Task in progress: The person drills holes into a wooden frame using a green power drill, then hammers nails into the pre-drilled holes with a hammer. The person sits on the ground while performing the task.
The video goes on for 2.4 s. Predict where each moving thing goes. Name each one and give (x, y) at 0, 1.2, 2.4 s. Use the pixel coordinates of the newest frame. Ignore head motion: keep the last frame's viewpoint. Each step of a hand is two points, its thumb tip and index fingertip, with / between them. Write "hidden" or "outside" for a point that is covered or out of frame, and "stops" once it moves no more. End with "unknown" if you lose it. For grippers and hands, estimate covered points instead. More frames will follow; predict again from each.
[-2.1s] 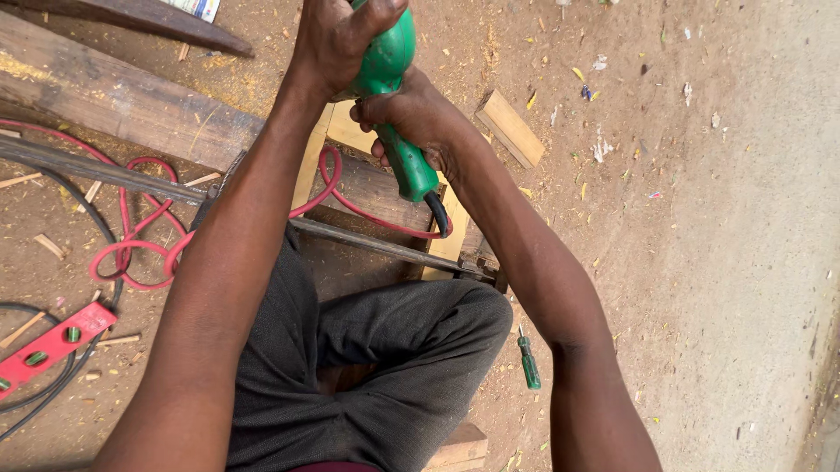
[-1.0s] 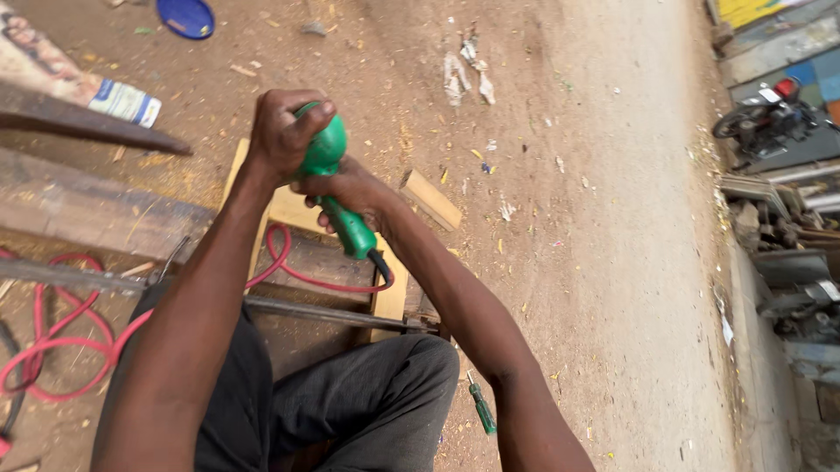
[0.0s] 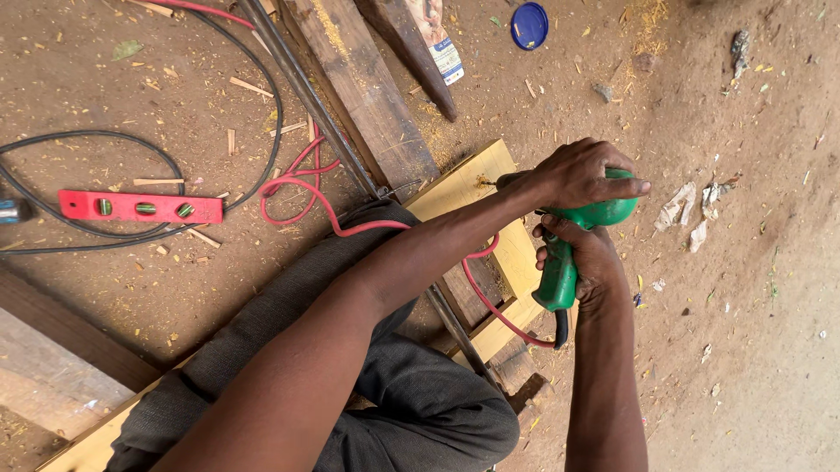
green power drill: (577, 223) (558, 186) (544, 202)
left hand: (644, 196)/(624, 186) (235, 119)/(236, 116) (375, 178)/(379, 181)
right hand: (549, 220)/(548, 213) (540, 203)/(540, 184) (518, 235)/(518, 206)

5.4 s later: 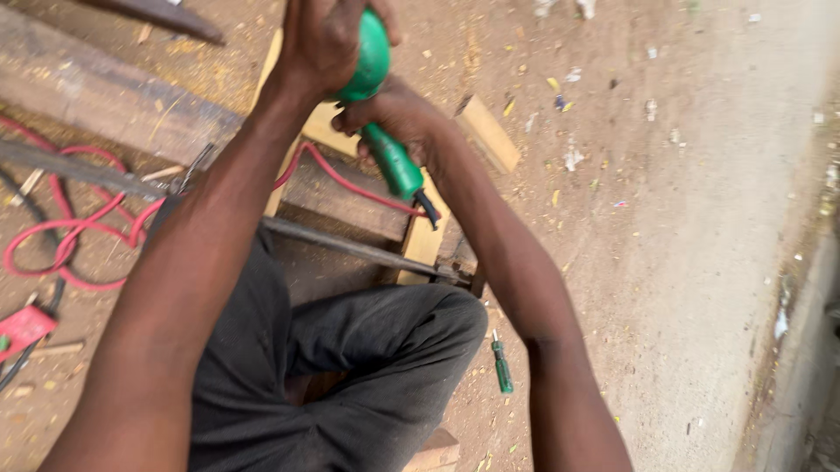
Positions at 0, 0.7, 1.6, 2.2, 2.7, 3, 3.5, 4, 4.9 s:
green power drill: (374, 105) (357, 121) (352, 105) (376, 102) (377, 88) (441, 101) (386, 86) (385, 84) (352, 135)
right hand: (345, 126)/(336, 103) (329, 140)/(326, 127) (327, 125)/(322, 109) (353, 107)/(357, 74) (356, 94)/(363, 57) (396, 127)/(387, 119) (360, 102)/(354, 67) (361, 91)/(359, 56) (378, 79)/(411, 37)

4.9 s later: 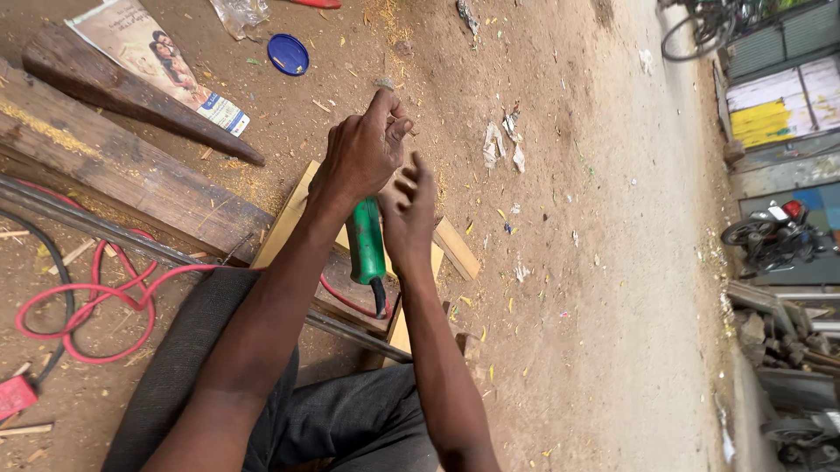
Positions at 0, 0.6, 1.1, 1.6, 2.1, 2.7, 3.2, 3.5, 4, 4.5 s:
green power drill: (364, 226) (363, 226) (366, 225) (365, 224) (356, 224) (376, 237) (387, 240) (400, 201) (379, 193) (384, 196)
small wooden peg: (408, 128) (418, 128) (413, 127) (415, 139) (426, 151) (446, 159) hidden hidden hidden hidden
left hand: (411, 120)/(398, 114) (420, 120)/(407, 117) (418, 108)/(405, 119) (425, 117)/(413, 128) (435, 136)/(422, 149) (450, 150)/(435, 150) (453, 153)/(441, 156) (496, 450)/(511, 451) outside outside
right hand: (384, 188)/(408, 162) (423, 139)/(420, 135) (425, 143)/(412, 143) (427, 137)/(421, 135) (437, 134)/(427, 137) (451, 165)/(445, 162) (364, 247)/(375, 224) (392, 218)/(398, 199) (362, 228)/(386, 193) (368, 229)/(392, 196)

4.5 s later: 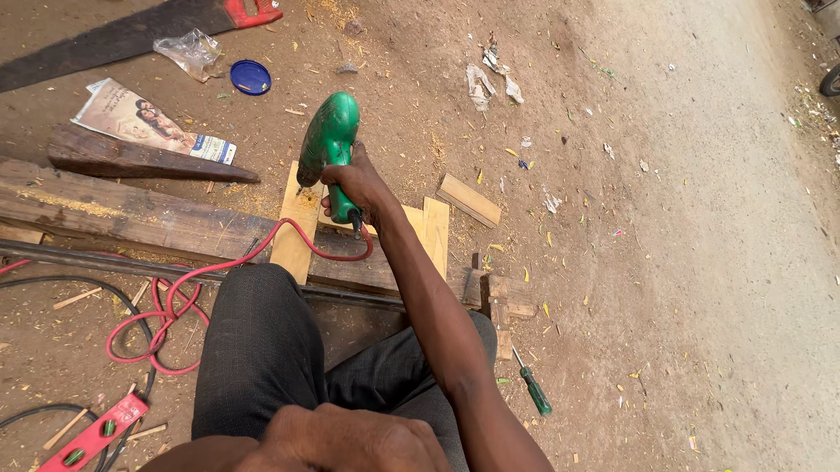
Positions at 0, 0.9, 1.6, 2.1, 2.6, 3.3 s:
green power drill: (332, 147) (329, 151) (333, 151) (334, 151) (329, 150) (309, 163)
left hand: outside outside outside (366, 471)/outside (335, 295)/(334, 283) (314, 74)/(313, 76)
right hand: (325, 178)/(344, 147) (323, 179)/(339, 151) (325, 179)/(341, 153) (325, 180)/(344, 149) (324, 180)/(339, 153) (302, 181)/(313, 141)

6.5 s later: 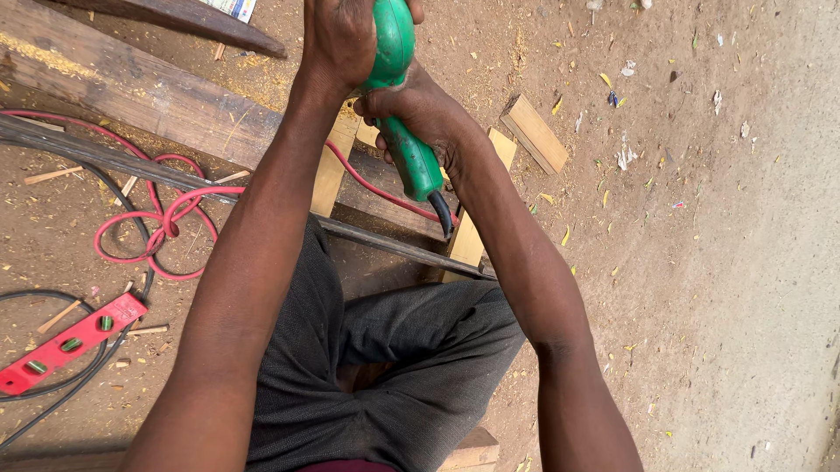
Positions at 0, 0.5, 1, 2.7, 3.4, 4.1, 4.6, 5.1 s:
green power drill: (394, 85) (392, 88) (389, 85) (384, 95) (378, 98) (372, 90) stops
right hand: (365, 109)/(370, 72) (360, 111)/(367, 81) (360, 111)/(365, 78) (367, 120)/(375, 77) (359, 126)/(368, 80) stops

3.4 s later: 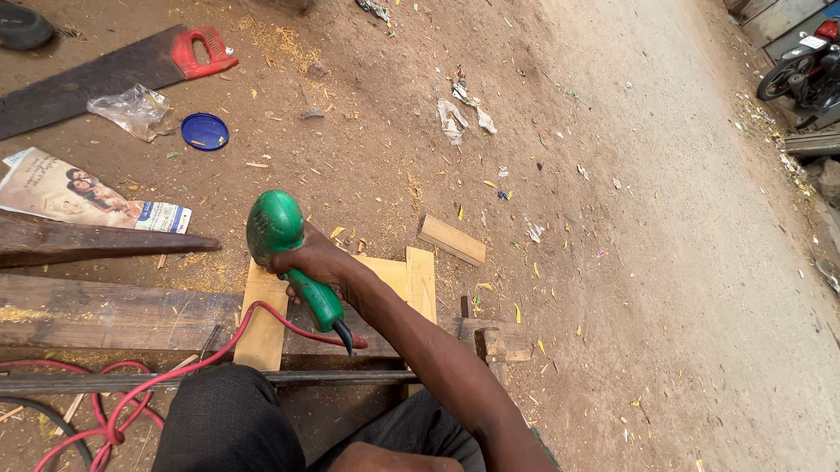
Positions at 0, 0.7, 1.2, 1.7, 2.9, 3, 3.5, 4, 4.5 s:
right hand: (272, 270)/(273, 233) (268, 265)/(268, 235) (269, 269)/(270, 236) (266, 270)/(267, 237) (267, 267)/(264, 246) (267, 270)/(265, 248) (272, 270)/(266, 252) stops

